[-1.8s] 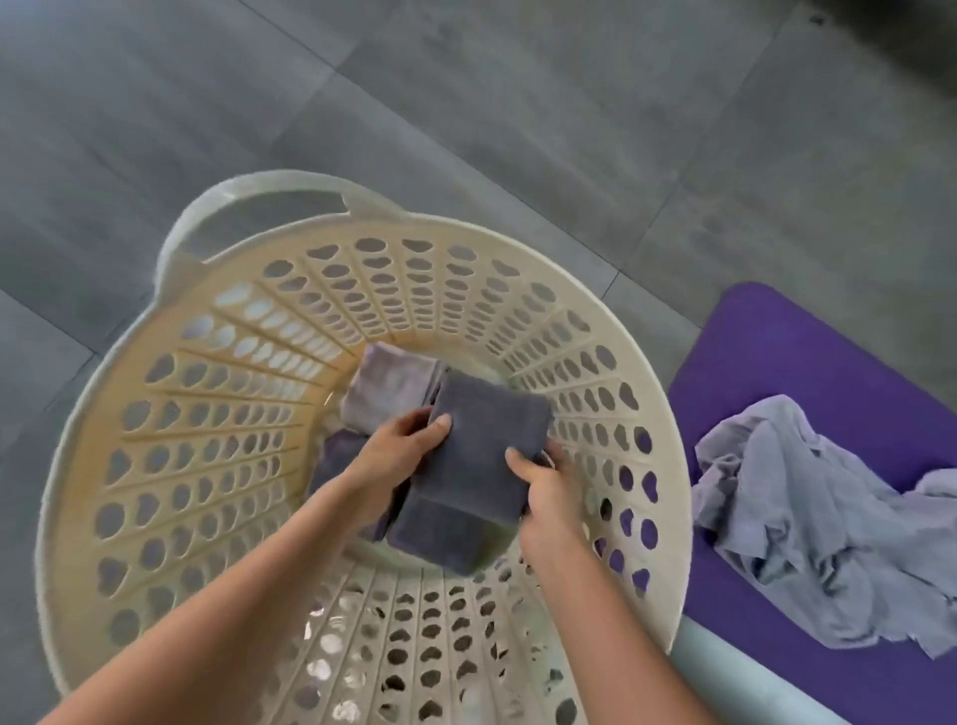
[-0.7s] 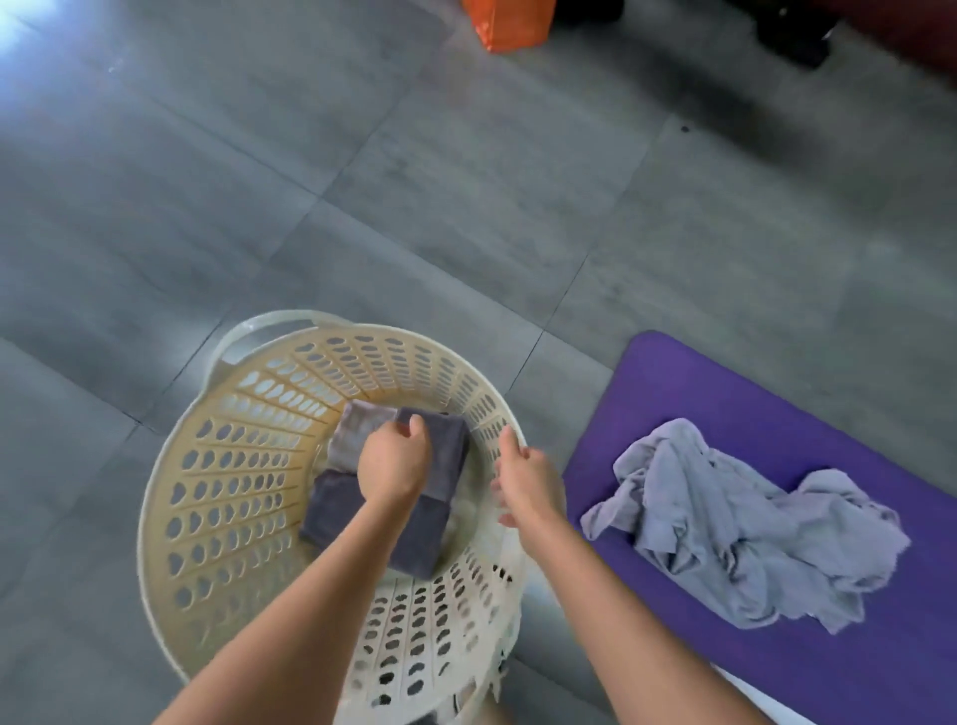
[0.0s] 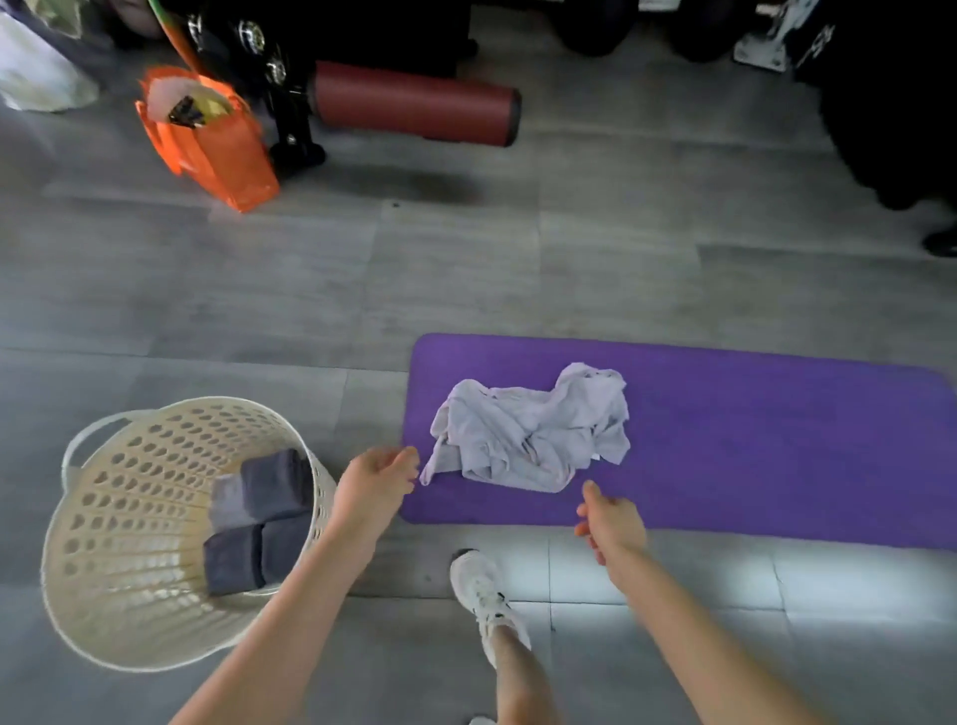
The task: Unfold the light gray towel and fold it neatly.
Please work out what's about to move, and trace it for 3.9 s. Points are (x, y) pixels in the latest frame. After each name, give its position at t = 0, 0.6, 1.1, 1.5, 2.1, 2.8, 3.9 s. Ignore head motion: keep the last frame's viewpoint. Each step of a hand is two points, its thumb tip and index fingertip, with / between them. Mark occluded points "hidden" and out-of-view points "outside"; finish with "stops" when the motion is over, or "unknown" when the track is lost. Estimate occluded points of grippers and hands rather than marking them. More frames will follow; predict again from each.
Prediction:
light gray towel with white logo: (526, 438) (526, 438) (526, 438) (526, 438) (604, 450) (716, 482) (691, 483)
left hand: (415, 454)/(417, 475) (644, 404)/(649, 416) (651, 463)/(653, 465) (616, 456)/(617, 456) (652, 458)/(648, 450) (735, 469)/(737, 457) (753, 444)/(748, 439)
right hand: (586, 485)/(579, 515) (784, 486)/(805, 508) (710, 458)/(714, 464) (638, 444)/(646, 439) (772, 468)/(770, 472) (845, 475)/(841, 467) (772, 485)/(763, 467)

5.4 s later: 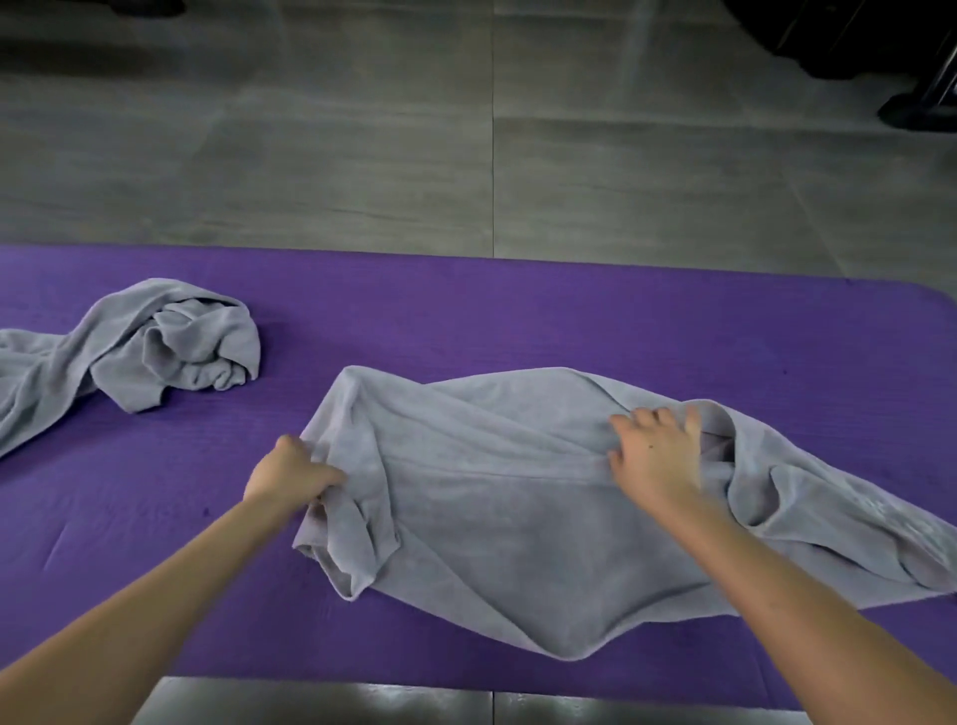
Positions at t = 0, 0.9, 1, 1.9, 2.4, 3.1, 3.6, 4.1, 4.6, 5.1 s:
light gray towel with white logo: (561, 508) (518, 491) (518, 490) (658, 160) (542, 412) (505, 469) (496, 439) (491, 427) (521, 445) (514, 442)
left hand: (348, 481)/(322, 464) (281, 378)/(274, 377) (269, 384)/(264, 369) (158, 49)/(171, 25) (249, 491)/(298, 488) (318, 340)/(335, 342) (374, 322)/(383, 292) (330, 320)/(322, 313) (345, 515)/(313, 534) (323, 505)/(316, 512)
right hand: (632, 479)/(629, 450) (582, 381)/(583, 379) (594, 373)/(593, 373) outside (811, 589)/(777, 569) (575, 376)/(570, 374) (516, 318)/(515, 314) (455, 329)/(445, 317) (475, 509)/(471, 494) (438, 503)/(415, 480)

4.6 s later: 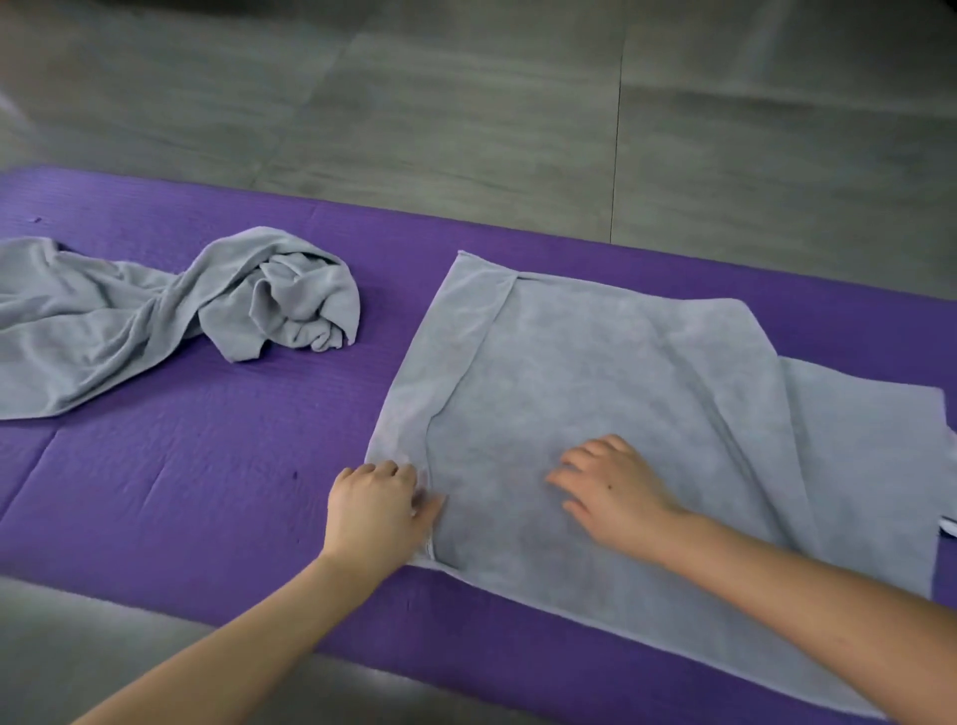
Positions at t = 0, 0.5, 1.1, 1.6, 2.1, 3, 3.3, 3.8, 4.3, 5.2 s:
light gray towel with white logo: (636, 463) (629, 460) (616, 473) (651, 476) (720, 456) (694, 430) (764, 432) (729, 456) (767, 463) (763, 455)
left hand: (435, 507)/(401, 521) (413, 493)/(403, 497) (452, 526)/(474, 498) (626, 482)/(678, 468) (789, 575)/(769, 519) (786, 501)/(789, 492) (872, 561)/(927, 571) (887, 557)/(878, 532) (845, 550)/(861, 511) (820, 368)/(826, 360)
right hand: (576, 526)/(570, 507) (543, 517)/(517, 485) (828, 551)/(826, 525) outside outside outside outside outside outside outside

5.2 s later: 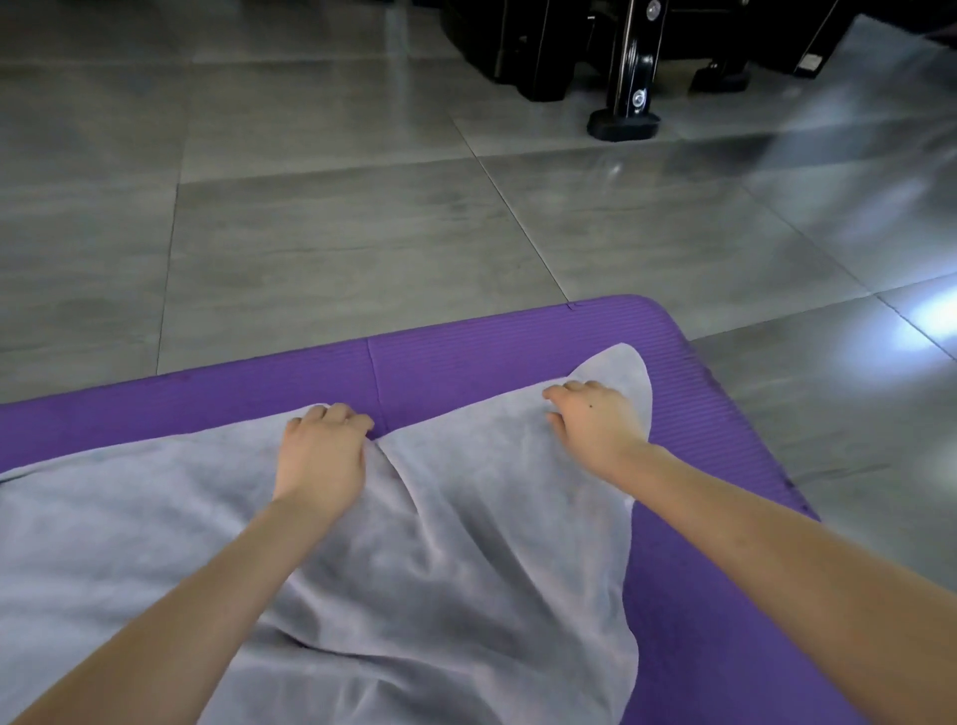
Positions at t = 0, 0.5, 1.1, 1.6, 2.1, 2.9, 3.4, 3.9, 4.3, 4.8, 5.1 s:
light gray towel with white logo: (307, 576) (314, 577) (331, 609) (368, 557) (358, 572) (296, 582) (284, 606) (394, 567) (395, 571) (423, 582) (415, 576)
left hand: (347, 449)/(360, 433) (300, 488)/(308, 469) (421, 527)/(417, 512) (394, 360)/(389, 356) (553, 579)/(541, 573) (418, 479)/(415, 484) (417, 499)/(411, 497) (642, 641)/(641, 619) (540, 640)/(553, 571) (555, 640)/(544, 580) (515, 592)/(529, 528)
right hand: (556, 404)/(548, 385) (580, 451)/(574, 450) (625, 463)/(616, 461) (655, 339)/(658, 355) (624, 542)/(653, 582) (543, 529)/(555, 524) (523, 494)/(532, 499) (812, 580)/(810, 567) (730, 586)/(725, 539) (691, 559)/(703, 502) (631, 545)/(628, 488)

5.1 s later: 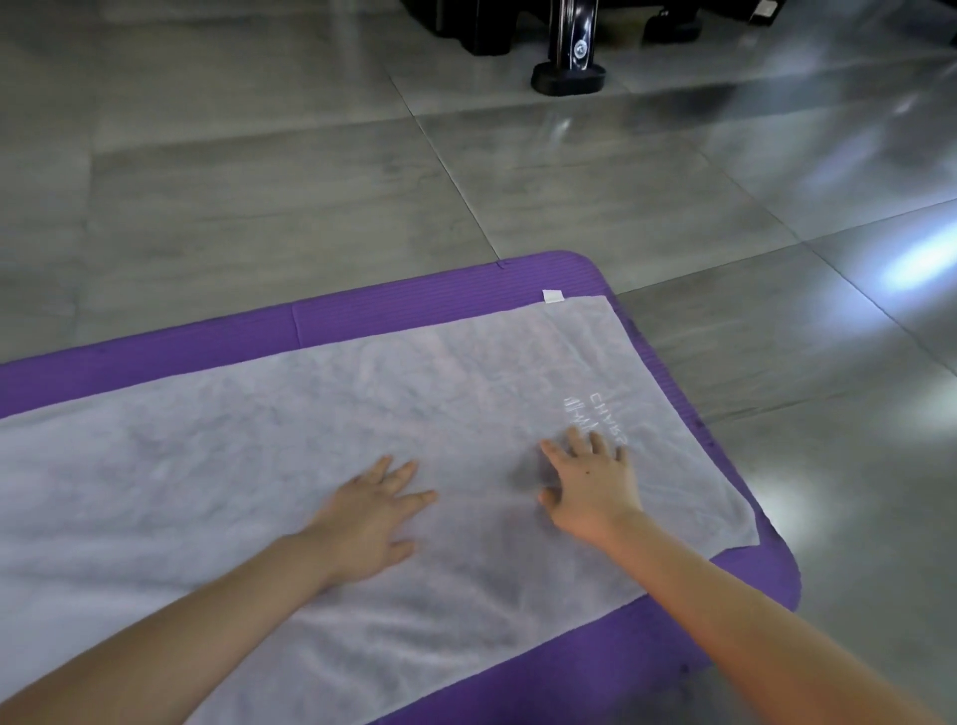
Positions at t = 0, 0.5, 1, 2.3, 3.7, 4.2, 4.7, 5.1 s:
light gray towel with white logo: (329, 523) (240, 560) (204, 570) (104, 589) (164, 601) (322, 514) (407, 495) (412, 497)
left hand: (424, 532)/(443, 474) outside outside outside outside/(8, 469) (279, 437)/(279, 430) (590, 531)/(577, 492) (675, 464)/(680, 489)
right hand: (540, 485)/(542, 434) (245, 557)/(213, 506) outside outside (154, 492)/(184, 474) (566, 417)/(570, 402) (698, 454)/(708, 440) (688, 483)/(680, 448)

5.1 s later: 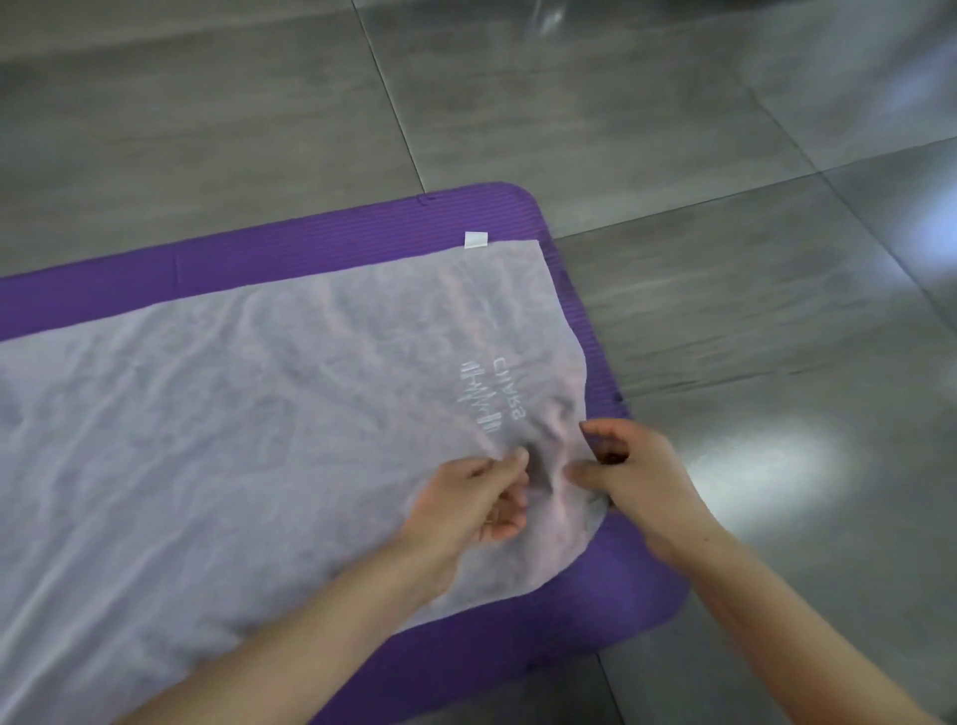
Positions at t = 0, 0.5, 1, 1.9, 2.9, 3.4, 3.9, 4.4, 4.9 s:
light gray towel with white logo: (217, 478) (160, 501) (49, 538) (27, 554) outside outside outside (96, 522) (2, 536)
left hand: (532, 457)/(536, 484) (417, 457)/(406, 468) outside outside outside outside outside outside outside
right hand: (560, 475)/(564, 432) (476, 394)/(442, 392) (285, 331)/(272, 335) (137, 333)/(153, 334) outside (7, 377)/(12, 339) (167, 406)/(169, 365) (330, 532)/(351, 498) (348, 599)/(355, 559)

